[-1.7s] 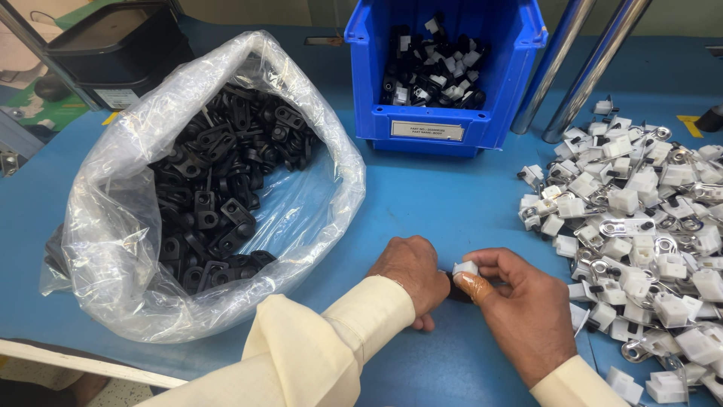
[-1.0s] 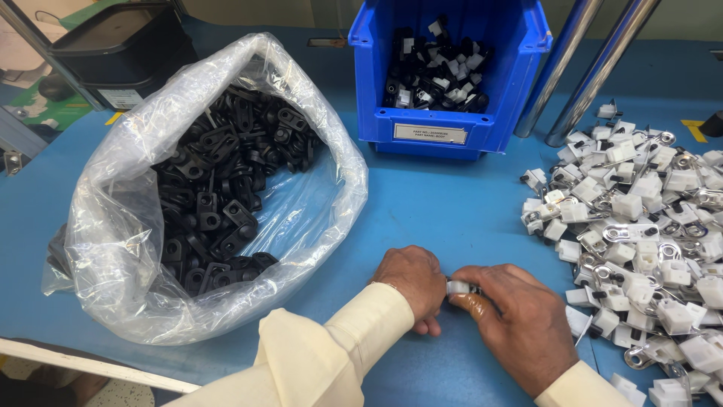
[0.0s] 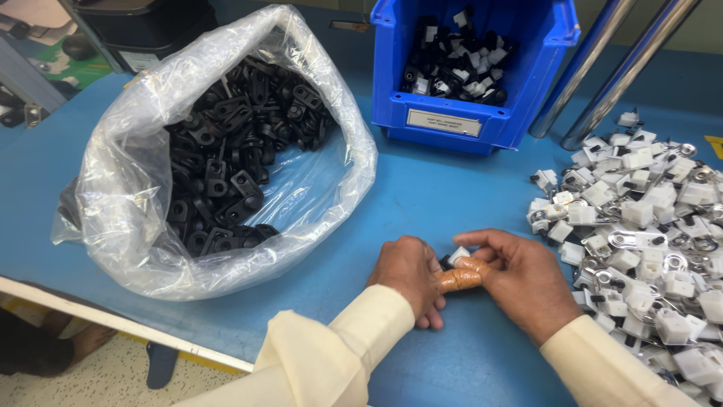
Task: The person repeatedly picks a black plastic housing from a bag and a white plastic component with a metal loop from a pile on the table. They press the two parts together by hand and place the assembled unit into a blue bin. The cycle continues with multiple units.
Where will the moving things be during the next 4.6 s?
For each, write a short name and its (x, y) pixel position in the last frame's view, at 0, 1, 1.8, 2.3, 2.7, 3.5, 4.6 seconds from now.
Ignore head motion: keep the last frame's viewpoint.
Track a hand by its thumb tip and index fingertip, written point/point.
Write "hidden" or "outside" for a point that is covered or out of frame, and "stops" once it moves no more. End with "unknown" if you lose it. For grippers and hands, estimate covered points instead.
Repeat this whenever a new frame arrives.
black plastic housing: (447, 263) (454, 286) (449, 278) (445, 274) (442, 262) (447, 259) (452, 251)
left hand: (437, 281)/(440, 285) (447, 264)/(445, 278) (451, 270)/(427, 273) (446, 279)/(445, 262) (453, 280)/(435, 259) (455, 262)/(449, 283) (461, 266)/(462, 237)
right hand: (469, 267)/(457, 243) (459, 272)/(457, 253) (451, 270)/(453, 247) (450, 257)/(456, 260) (455, 247)/(455, 260) (462, 251)/(459, 257) (483, 245)/(464, 266)

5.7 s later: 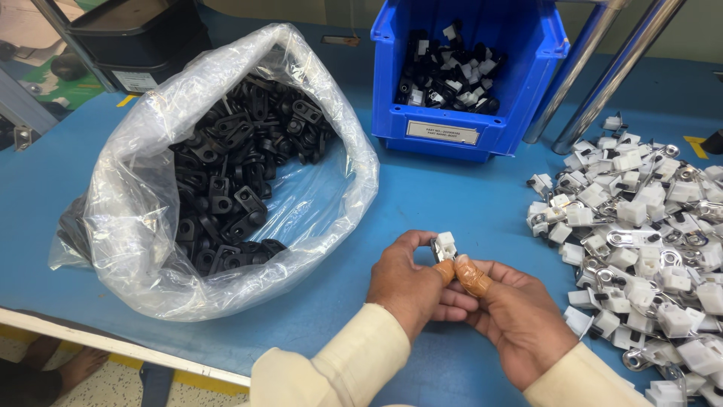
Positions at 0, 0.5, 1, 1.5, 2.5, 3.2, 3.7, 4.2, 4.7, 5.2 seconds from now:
black plastic housing: (436, 249) (423, 248) (423, 258) (431, 258) (447, 258) (444, 251) (453, 261) (456, 265) (447, 272) (432, 293)
white component with metal loop: (445, 245) (434, 246) (441, 276) (445, 270) (454, 257) (445, 252) (453, 264) (455, 266) (457, 267) (444, 287)
left hand: (452, 263)/(438, 237) (445, 262)/(428, 244) (448, 256)/(447, 254) (446, 254)/(446, 258) (449, 268)/(447, 268) (445, 251)/(443, 269) (444, 254)/(446, 273) (452, 265)/(445, 278) (464, 305)/(429, 255) (447, 310)/(432, 294)
right hand: (466, 264)/(452, 272) (461, 258)/(447, 270) (451, 264)/(445, 266) (463, 259)/(450, 270) (470, 242)/(462, 259) (473, 255)/(452, 260) (485, 251)/(462, 257) (490, 258)/(467, 259) (478, 259)/(467, 261) (458, 274)/(452, 285)

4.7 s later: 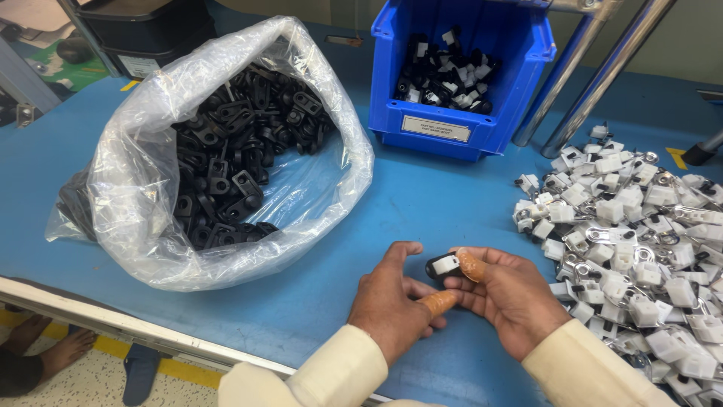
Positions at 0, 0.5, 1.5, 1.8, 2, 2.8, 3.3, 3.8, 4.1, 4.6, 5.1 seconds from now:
black plastic housing: (436, 269) (420, 287) hidden hidden hidden hidden hidden hidden hidden hidden hidden
white component with metal loop: (446, 265) (432, 282) hidden hidden hidden hidden hidden hidden hidden hidden hidden
black plastic housing: hidden hidden (278, 231) (281, 219) (277, 205) (357, 270) (407, 311) (466, 298) (452, 312) (451, 316) (459, 304)
white component with metal loop: (554, 312) (554, 312) (554, 312) (554, 312) (546, 311) (488, 271) (478, 269) (483, 269) (480, 272) (486, 279) (484, 282)
left hand: (451, 298)/(419, 250) (434, 303)/(420, 287) (278, 251)/(278, 224) (292, 236)/(278, 202) (301, 222)/(274, 193) (407, 292)/(395, 261) (408, 291)/(389, 291) (454, 276)/(441, 276) (453, 295)/(430, 282) (447, 302)/(438, 292) (446, 300)/(434, 306)
right hand: (467, 257)/(456, 259) (446, 270)/(440, 282) (551, 335)/(558, 314) (534, 337)/(549, 312) (541, 326)/(541, 311) (479, 280)/(494, 253) (468, 284)/(479, 260) (475, 281)/(480, 265) (469, 285)/(475, 267) (469, 292)/(481, 273) (467, 294)/(480, 276)

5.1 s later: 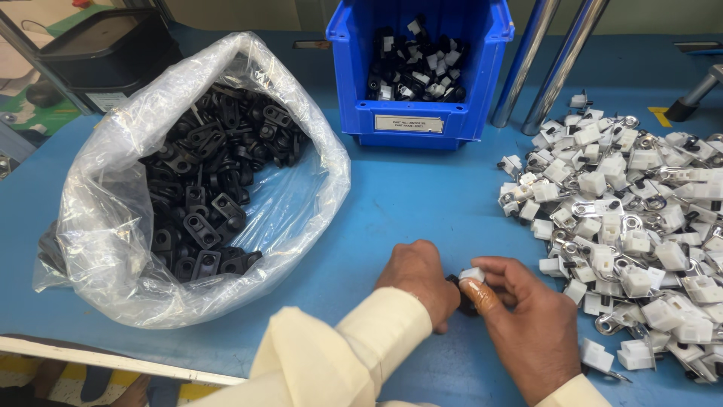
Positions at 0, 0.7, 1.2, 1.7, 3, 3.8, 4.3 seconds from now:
black plastic housing: (461, 295) (453, 286) (448, 280) (455, 292) (446, 277) (451, 286) (440, 272)
white component with metal loop: (472, 276) (458, 284) (459, 270) (458, 270) (459, 270) (457, 276) (446, 267)
left hand: (447, 292)/(436, 300) (435, 270)/(435, 278) (461, 299)/(440, 302) (452, 278)/(444, 296) (464, 290)/(439, 286) (456, 284)/(449, 300) (440, 285)/(434, 261)
right hand: (467, 283)/(479, 264) (452, 295)/(453, 268) (458, 278)/(456, 256) (458, 269)/(451, 260) (457, 264)/(460, 277) (455, 267)/(460, 281) (472, 255)/(457, 281)

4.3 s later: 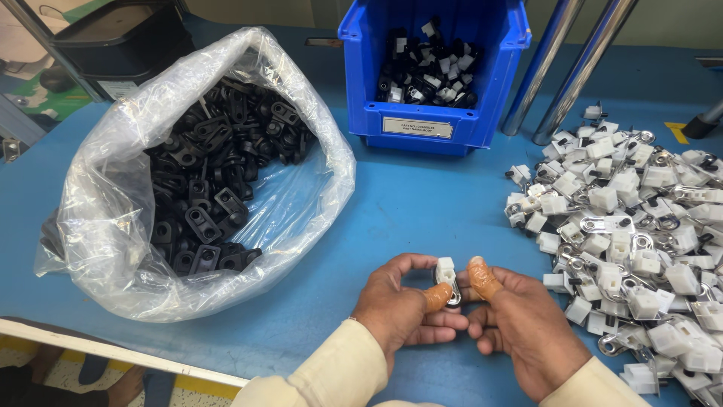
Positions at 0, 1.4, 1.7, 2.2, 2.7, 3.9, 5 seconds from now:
black plastic housing: (441, 278) (437, 273) (435, 274) (435, 267) (429, 282) (451, 281) (467, 262)
white component with metal loop: (446, 274) (445, 271) (439, 269) (444, 270) (442, 286) (454, 285) (470, 264)
left hand: (439, 291)/(435, 267) (453, 287)/(440, 260) (449, 283)/(432, 261) (455, 284)/(438, 265) (448, 288)/(445, 274) (459, 289)/(446, 289) (461, 259)/(458, 272)
right hand: (474, 263)/(457, 288) (464, 288)/(458, 296) (478, 269)/(460, 293) (474, 277)/(465, 290) (461, 288)/(458, 293) (476, 269)/(469, 279) (490, 250)/(478, 268)

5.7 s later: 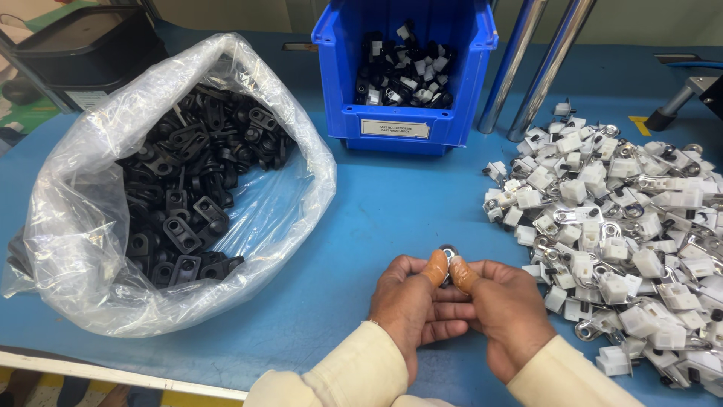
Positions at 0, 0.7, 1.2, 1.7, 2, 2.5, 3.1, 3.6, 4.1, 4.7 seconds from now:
black plastic housing: (447, 256) (448, 260) (428, 291) hidden hidden hidden hidden hidden hidden hidden
white component with metal loop: (448, 260) (444, 268) (438, 290) hidden hidden hidden hidden hidden hidden hidden
black plastic housing: hidden hidden hidden hidden hidden hidden hidden (412, 289) (419, 292) (451, 295)
white component with metal loop: (578, 359) (578, 359) (578, 359) (578, 359) (578, 359) (578, 359) (578, 359) (495, 306) (486, 300) (467, 278)
left hand: (439, 255)/(441, 271) (458, 279)/(439, 264) (439, 307)/(433, 295) (266, 227)/(265, 216) (245, 232)/(239, 211) (251, 247)/(245, 240) (392, 234)/(380, 224) (424, 269)/(411, 268) (416, 287)/(406, 276) (444, 284)/(431, 284)
right hand: (457, 268)/(448, 275) (469, 261)/(454, 268) (448, 275)/(446, 286) (471, 205)/(463, 203) (550, 304)/(556, 284) (555, 345)/(550, 312) (598, 380)/(599, 337) (485, 325)/(493, 283) (483, 316)/(497, 284) (466, 288)/(471, 273)

